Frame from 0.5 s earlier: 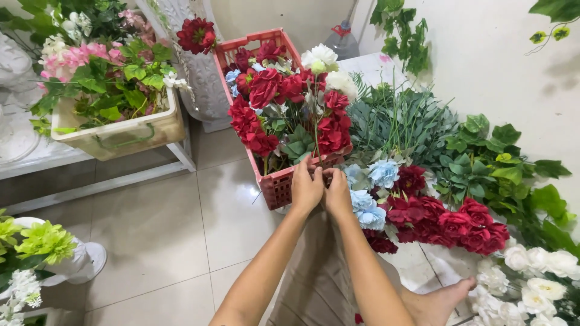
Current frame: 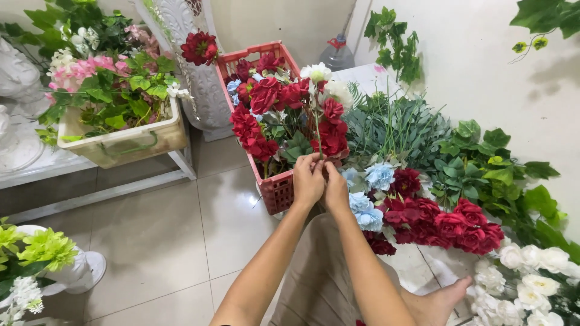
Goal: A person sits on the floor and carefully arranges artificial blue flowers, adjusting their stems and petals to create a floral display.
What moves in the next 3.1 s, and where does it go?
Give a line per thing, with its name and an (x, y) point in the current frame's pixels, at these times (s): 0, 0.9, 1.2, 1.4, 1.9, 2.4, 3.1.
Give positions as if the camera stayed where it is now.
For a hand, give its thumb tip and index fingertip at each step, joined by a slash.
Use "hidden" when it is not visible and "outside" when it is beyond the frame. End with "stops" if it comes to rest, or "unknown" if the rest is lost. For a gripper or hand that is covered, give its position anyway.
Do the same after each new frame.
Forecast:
white artificial flower stem: (316, 113) (493, 186) (562, 285) outside outside outside outside
left hand: (322, 164)/(326, 158) (472, 248)/(481, 240) (511, 323)/outside outside outside outside outside
right hand: (318, 176)/(318, 171) (451, 261)/(446, 249) outside/(480, 323) outside outside outside outside

